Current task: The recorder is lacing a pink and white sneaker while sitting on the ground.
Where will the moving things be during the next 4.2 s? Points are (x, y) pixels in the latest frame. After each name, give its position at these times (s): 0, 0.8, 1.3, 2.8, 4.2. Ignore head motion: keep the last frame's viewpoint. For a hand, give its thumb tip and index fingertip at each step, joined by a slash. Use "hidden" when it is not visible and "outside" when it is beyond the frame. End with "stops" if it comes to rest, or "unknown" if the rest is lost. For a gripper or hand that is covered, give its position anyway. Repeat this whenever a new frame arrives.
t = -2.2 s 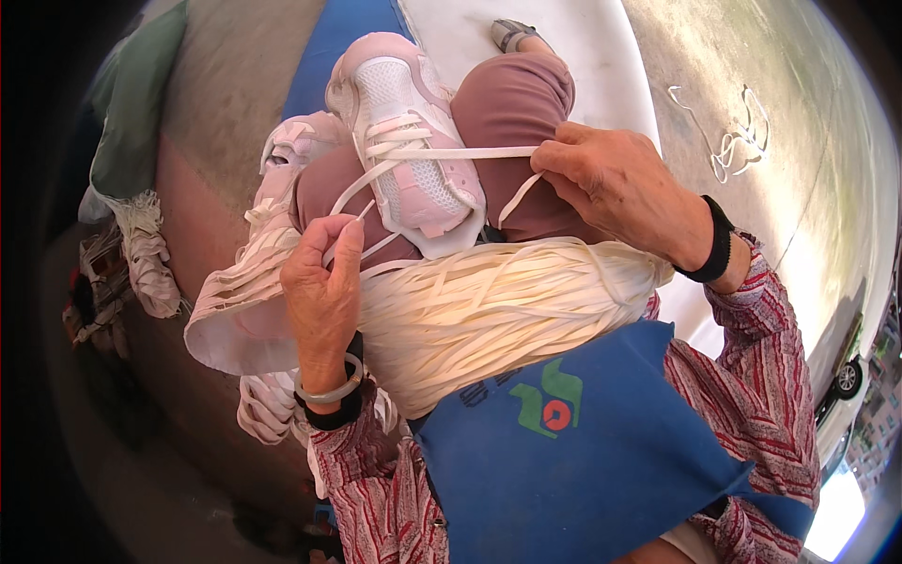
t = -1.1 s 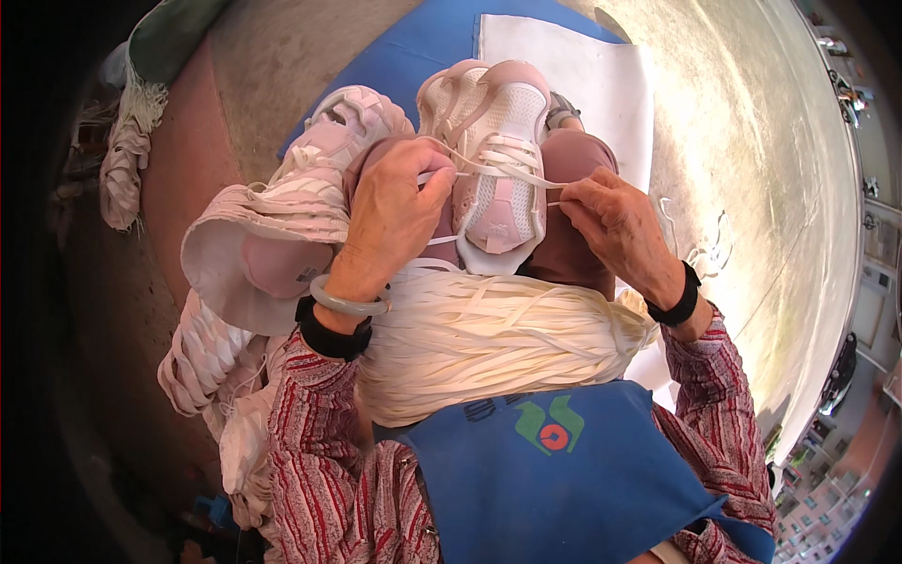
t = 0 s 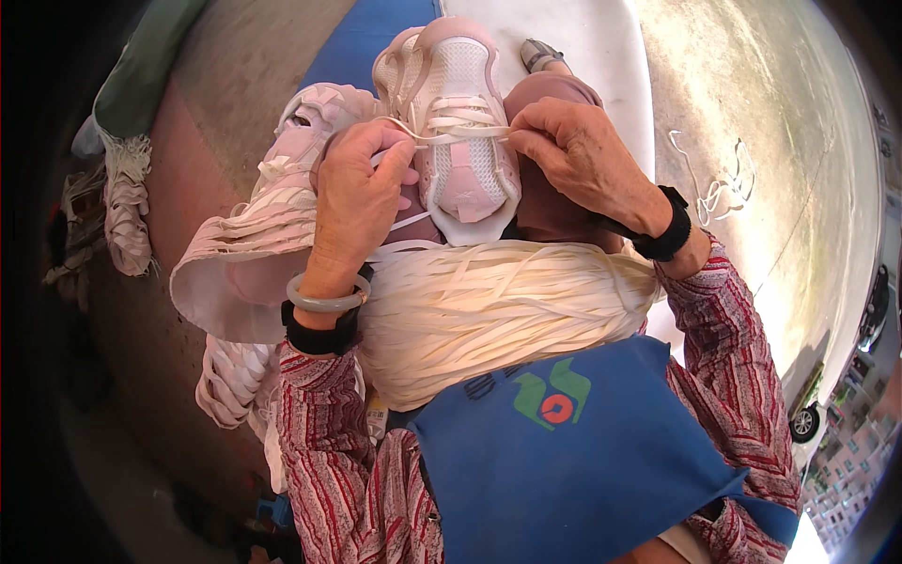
white flat shoelace: (459, 130) (462, 123) (458, 114) (475, 120) (436, 125)
left hand: (408, 141)/(415, 150) (429, 172)/(408, 127) (404, 156)/(409, 122) (478, 259)/(486, 253) (431, 270)/(433, 255)
right hand: (519, 144)/(520, 143) (514, 158)/(536, 137) (515, 149)/(508, 123) (524, 254)/(502, 241) (493, 148)/(492, 147)

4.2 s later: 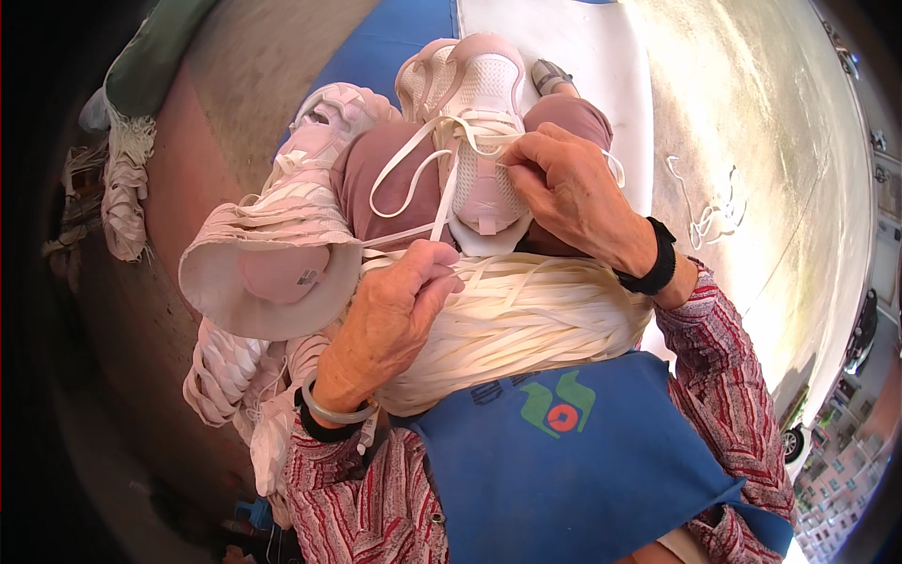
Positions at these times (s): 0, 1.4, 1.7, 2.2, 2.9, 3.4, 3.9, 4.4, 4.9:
white flat shoelace: (462, 138) (483, 133) stops
left hand: (447, 280)/(450, 265) (467, 176)/(467, 162) (467, 174)/(465, 160) (469, 172)/(463, 154) (466, 174)/(465, 157) (466, 178)/(468, 159) (467, 175)/(464, 157) stops
right hand: (516, 165)/(513, 164) (515, 166)/(512, 160) (510, 168)/(502, 165) (513, 163)/(506, 146) (505, 163)/(499, 154) (504, 173)/(500, 168) (505, 172)/(507, 162) (505, 165)/(509, 150) (506, 170)/(511, 152)

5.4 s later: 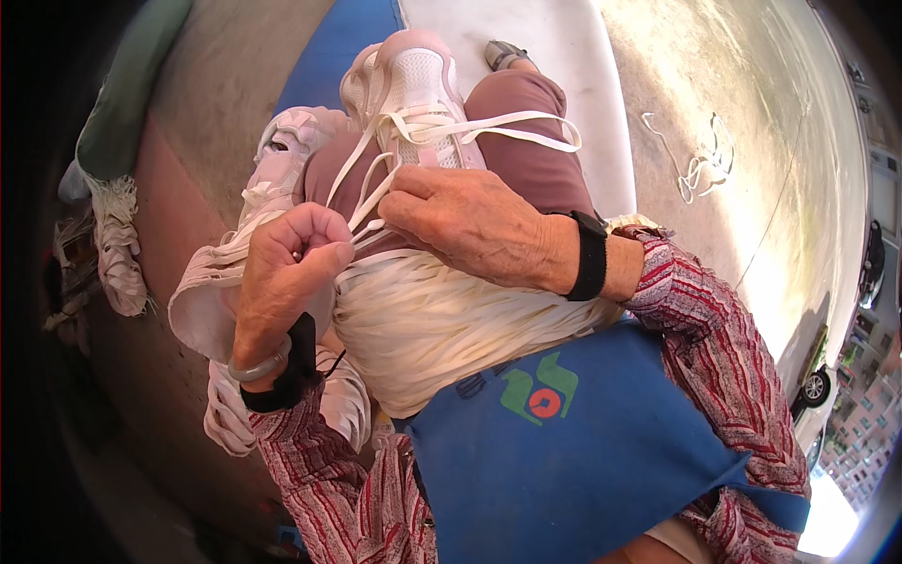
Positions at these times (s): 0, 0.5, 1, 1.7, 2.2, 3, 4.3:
white flat shoelace: (423, 137) (424, 133) (404, 150) (403, 151) (390, 187) (438, 157) (423, 159)
left hand: (344, 249)/(344, 244) (428, 189)/(414, 201) (428, 342)/(410, 339) (445, 355)/(434, 349) (272, 376)/(308, 383) (394, 155)/(390, 141) (233, 311)/(241, 298)
right hand: (410, 227)/(404, 214) (358, 474)/(345, 449) (431, 212)/(417, 200) (426, 233)/(427, 224) unknown

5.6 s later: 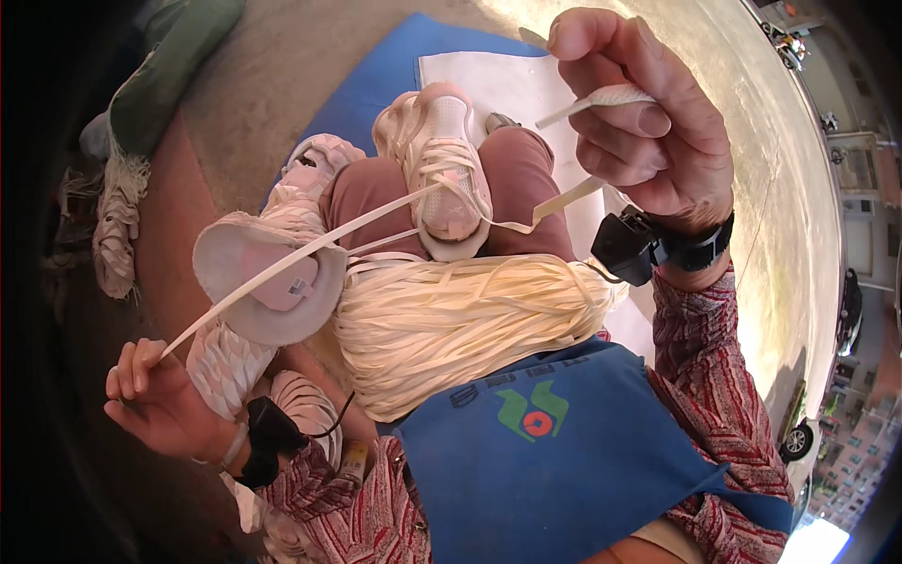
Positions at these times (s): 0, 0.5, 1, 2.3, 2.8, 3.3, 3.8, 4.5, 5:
white flat shoelace: (441, 185) (399, 213) (431, 180) (433, 170) (431, 170) (433, 174) (435, 169) stops
left hand: (112, 396)/(128, 401) (385, 260)/(421, 258) (376, 274)/(372, 237) (423, 199)/(420, 192) (427, 190)/(424, 177) (418, 222)/(424, 198) (421, 196)/(425, 201) (425, 195)/(421, 190) (422, 191)/(418, 184)
right hand: (676, 43)/(523, 49) (397, 177)/(353, 122) (406, 277)/(390, 251) (468, 185)/(469, 178) (460, 186)/(460, 175) (464, 230)/(457, 192) (466, 212)/(457, 186) (479, 205)/(472, 195) (464, 187)/(463, 185)

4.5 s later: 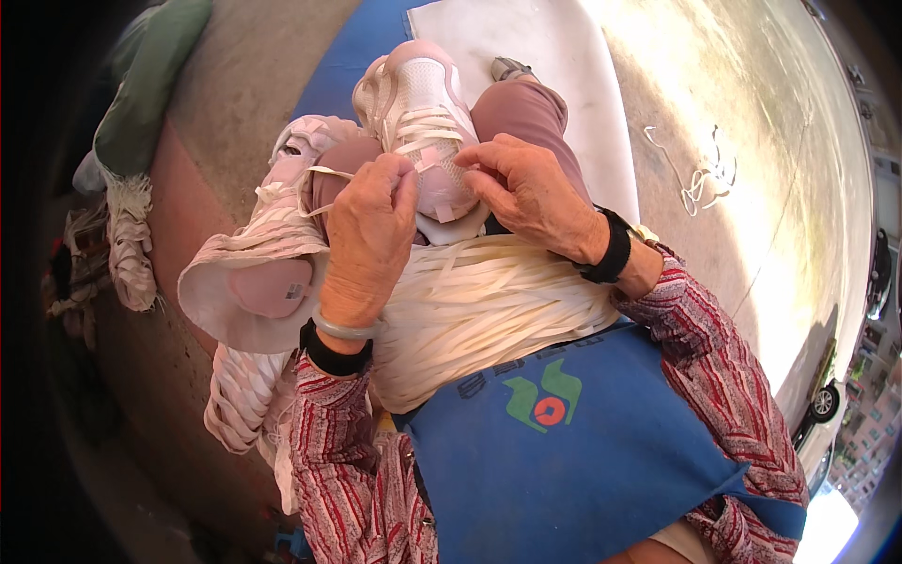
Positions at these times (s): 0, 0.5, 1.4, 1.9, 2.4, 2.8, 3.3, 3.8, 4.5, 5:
left hand: (409, 175)/(404, 169) (406, 171)/(400, 163) (412, 163)/(411, 158) (413, 158)/(412, 150) (416, 161)/(412, 151) (419, 168)/(411, 164) (413, 167)/(414, 158) (418, 165)/(415, 157) (366, 183)/(361, 172) (396, 204)/(384, 198)
right hand: (473, 178)/(465, 166) (454, 159)/(455, 155) (447, 161)/(448, 155) (446, 160)/(449, 154) (449, 158)/(452, 151) (448, 164)/(450, 156) (449, 160)/(448, 151) (449, 159)/(454, 153) (500, 111)/(494, 106) (700, 117)/(694, 136)

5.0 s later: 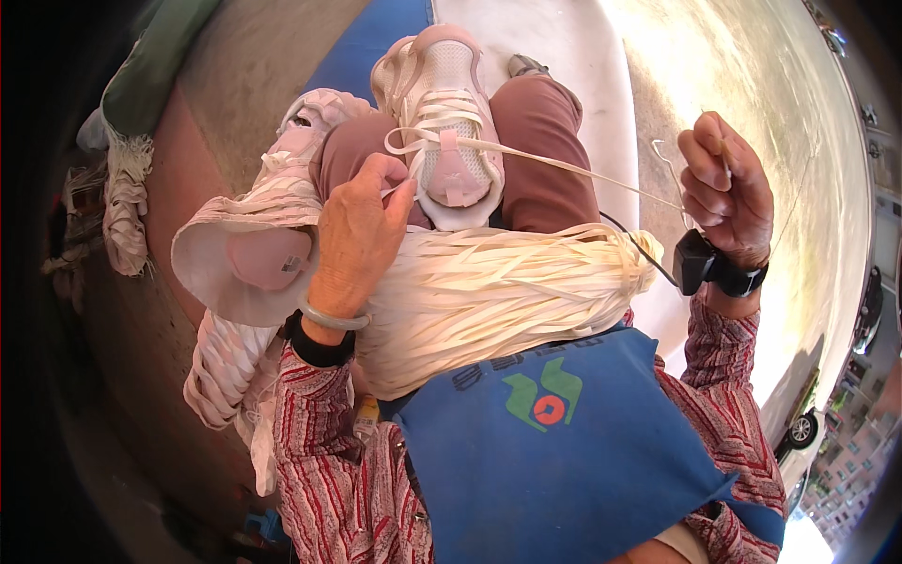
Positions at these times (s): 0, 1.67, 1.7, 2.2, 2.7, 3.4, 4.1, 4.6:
white flat shoelace: (451, 137) (437, 135) (437, 134) (448, 128) (424, 132) (441, 117) (458, 130) (454, 132)
left hand: (411, 182)/(399, 175) (425, 147)/(410, 155) (427, 148)/(412, 155) (425, 151)/(419, 151) (430, 149)/(427, 135) (425, 134)/(427, 140) (428, 145)/(417, 161) (435, 155)/(422, 166)
right hand: (727, 135)/(719, 153) (450, 135)/(456, 130) (449, 133)/(456, 129) (484, 194)/(495, 191) (448, 147)/(423, 114) (459, 155)/(444, 122) (503, 144)/(507, 120) (564, 147)/(571, 147)

